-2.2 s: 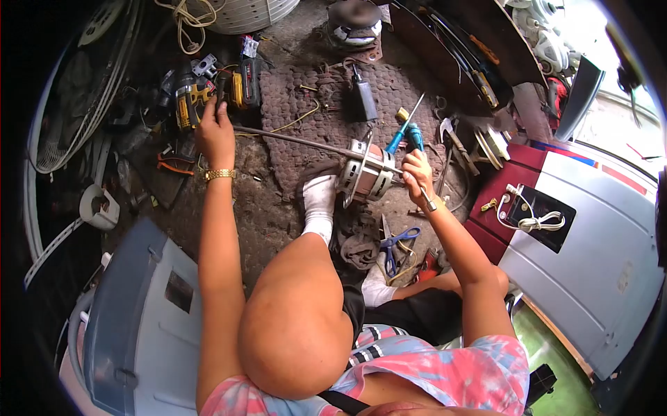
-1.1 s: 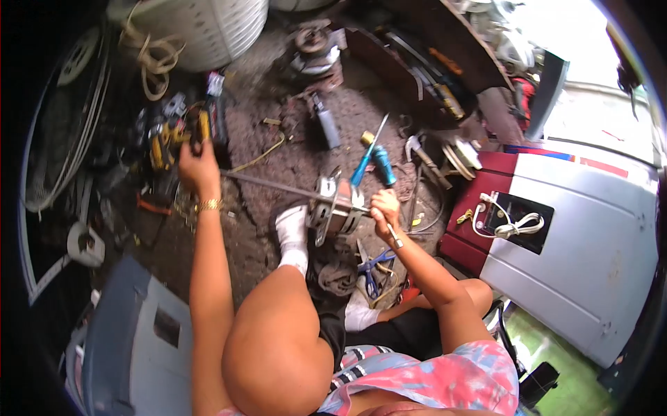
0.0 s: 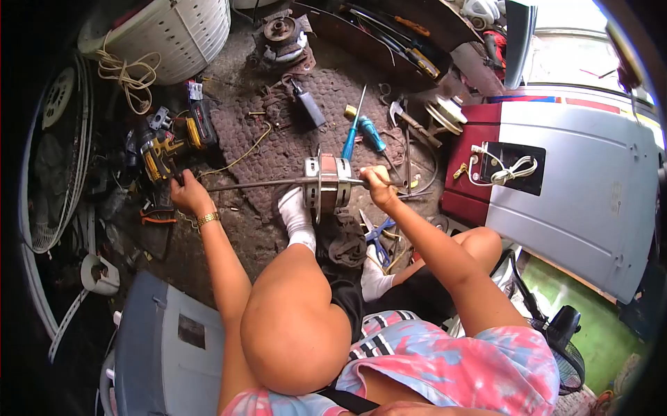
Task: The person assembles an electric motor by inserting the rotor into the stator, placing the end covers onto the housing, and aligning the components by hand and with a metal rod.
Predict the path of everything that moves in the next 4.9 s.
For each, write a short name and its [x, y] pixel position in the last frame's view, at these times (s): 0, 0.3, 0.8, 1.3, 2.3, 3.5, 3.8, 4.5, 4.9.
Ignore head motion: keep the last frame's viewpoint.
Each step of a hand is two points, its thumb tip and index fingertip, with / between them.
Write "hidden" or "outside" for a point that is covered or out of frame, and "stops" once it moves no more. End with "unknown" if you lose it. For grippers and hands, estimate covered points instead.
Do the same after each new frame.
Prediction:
electric motor with silver end covers: [328, 183] [330, 183] [309, 180] [274, 177] stops
long dark T-handle wrench: [252, 185] [252, 185] [240, 190] [229, 199] hidden hidden hidden hidden hidden
Y-shaped socket wrench: [375, 184] [378, 182] [347, 163] [369, 162] stops
left hand: [184, 170]/[184, 174] [186, 170]/[184, 175] [193, 198]/[186, 202] [224, 219]/[198, 212] [446, 367]/[457, 362] [486, 375]/[485, 376] [436, 267]/[433, 256] [429, 235]/[430, 215] [451, 336]/[460, 326]
right hand: [361, 168]/[366, 184] [362, 172]/[363, 180] [327, 172]/[334, 176] [377, 169]/[372, 147] [475, 352]/[485, 343] [500, 354]/[499, 345] [508, 304]/[504, 300] [472, 307]/[467, 303] [479, 290]/[476, 283]

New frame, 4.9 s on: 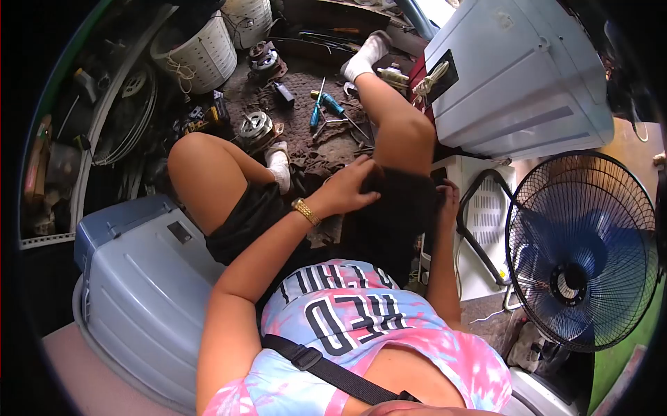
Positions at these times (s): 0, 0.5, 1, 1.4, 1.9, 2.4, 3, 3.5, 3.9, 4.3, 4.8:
small brass bolt: hidden hidden hidden hidden hidden hidden [252, 101] [252, 101] [248, 99] [261, 123] [263, 128]
left hand: [377, 194]/[379, 174] [369, 182]/[362, 168] [316, 146]/[311, 130] [205, 274]/[192, 264] [161, 252]/[157, 242] [230, 109]/[230, 109] [250, 119]/[250, 126] [255, 128]/[252, 122] stops
right hand: [441, 189]/[438, 185] [416, 173]/[422, 168] [428, 98]/[429, 99] [268, 222]/[263, 209] [224, 179]/[226, 170] [268, 132]/[275, 139] [266, 122]/[286, 106] [253, 113]/[251, 109] [250, 102]/[252, 103] [259, 116]/[262, 115] [260, 125]/[263, 126]

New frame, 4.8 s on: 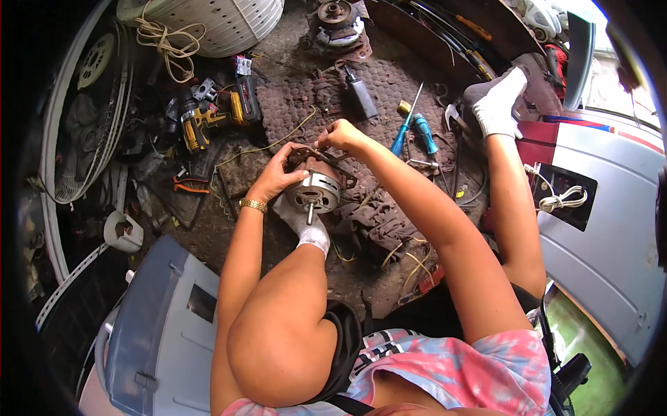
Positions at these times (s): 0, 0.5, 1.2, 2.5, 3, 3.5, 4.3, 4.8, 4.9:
electric motor with silver end covers: [316, 185] [324, 190] [314, 178] [313, 161] [314, 159] [318, 161] stops
small brass bolt: [317, 147] [319, 161] hidden hidden hidden hidden hidden hidden hidden
left hand: [308, 174]/[309, 150] [321, 189]/[316, 165] [297, 159]/[297, 151] [303, 148]/[290, 123] [307, 148]/[291, 129] [318, 155]/[297, 135] stops
right hand: [315, 144]/[318, 142] [318, 160]/[323, 162] [325, 109]/[324, 111] [314, 142]/[314, 137] [319, 147]/[321, 139] [328, 154]/[333, 146] [328, 152]/[334, 145] [339, 158]/[326, 145] [343, 159]/[326, 144]

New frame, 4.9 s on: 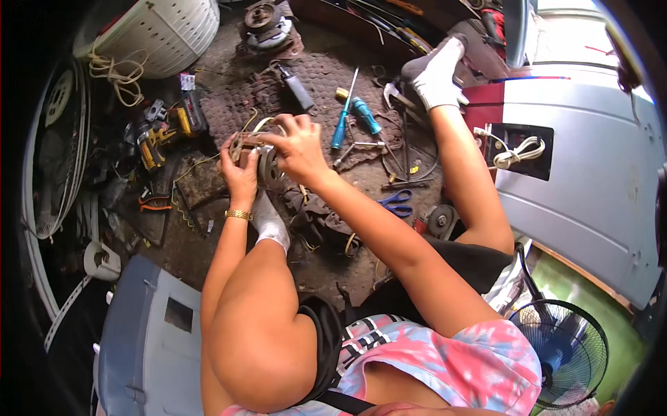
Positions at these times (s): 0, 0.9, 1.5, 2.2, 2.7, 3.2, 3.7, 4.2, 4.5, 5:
Y-shaped socket wrench: [355, 145] [307, 146] [287, 134] [285, 134] [283, 136] [284, 135] [285, 134] [283, 134] [283, 140] [288, 151]
right hand: [280, 150]/[262, 139] [305, 150]/[302, 142] [283, 146]/[272, 135] [278, 150]/[284, 141] [273, 150]/[275, 138] [271, 152]/[275, 141] [279, 151]/[272, 141] [287, 155]/[271, 143] [289, 157]/[271, 141] [290, 154]/[287, 147]

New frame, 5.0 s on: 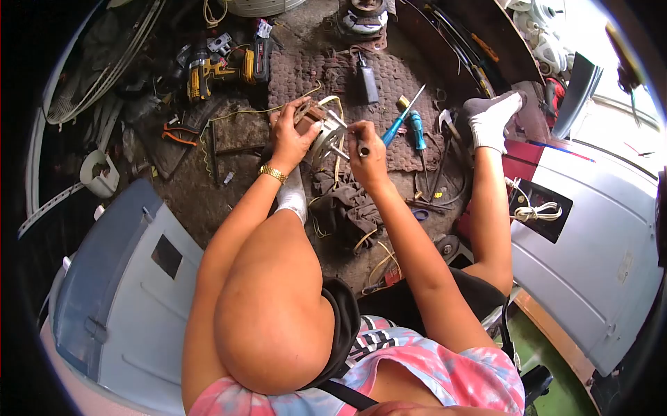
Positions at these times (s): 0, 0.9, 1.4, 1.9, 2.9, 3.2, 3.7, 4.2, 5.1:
electric motor with silver end covers: [320, 130] [319, 140] [319, 138] [319, 140] [322, 141] [324, 146] [329, 152] [325, 141] [329, 137]
Y-shaped socket wrench: [354, 134] [358, 143] [356, 145] [359, 160] [355, 163] [357, 167] [360, 168] [354, 163] [362, 129]
left hand: [320, 125]/[305, 100] [327, 129]/[325, 107] [326, 130]/[325, 116] [326, 137]/[327, 121] [328, 148]/[329, 125] [328, 156]/[332, 128] [338, 161]/[340, 129] [331, 150]/[329, 126] [327, 117]/[320, 108]
right hand: [351, 138]/[352, 130] [360, 131]/[341, 144] [361, 159]/[368, 145] [363, 152]/[357, 169] [356, 167]/[355, 158] [357, 169]/[350, 174] [364, 161]/[357, 175] [362, 164]/[358, 163] [345, 135]/[370, 112]

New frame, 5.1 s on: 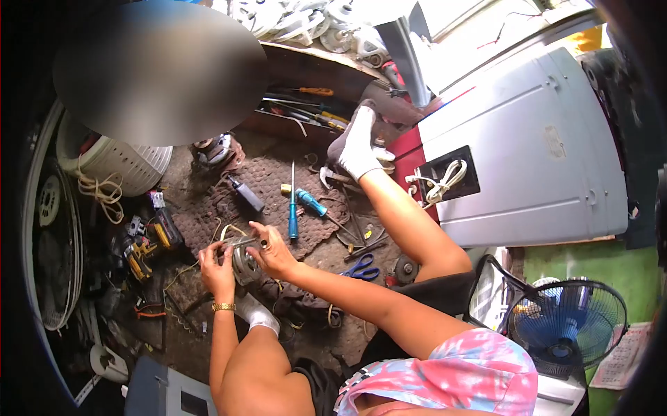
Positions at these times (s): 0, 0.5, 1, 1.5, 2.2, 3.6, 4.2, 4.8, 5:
electric motor with silver end covers: [241, 261] [240, 261] [232, 263] [248, 259] [258, 259] [254, 266] stops
long dark T-handle wrench: [190, 308] [190, 308] [190, 308] [190, 308] [193, 289] [201, 298] stops
Y-shaped socket wrench: [257, 240] [256, 234] [238, 234] [272, 230] [287, 228] [280, 235] [280, 245] stops
left hand: [230, 248]/[222, 244] [228, 254]/[219, 249] [221, 254]/[207, 248] [183, 281]/[168, 285] [154, 297]/[155, 301] [163, 308]/[166, 310] [160, 311]/[163, 311] stops
right hand: [250, 252]/[253, 225] [252, 229]/[260, 216] [258, 239]/[233, 231] [258, 228]/[268, 227] [270, 226]/[277, 226] [262, 233]/[271, 235] [268, 228]/[277, 240] [270, 241]/[289, 214] [270, 240]/[284, 216]

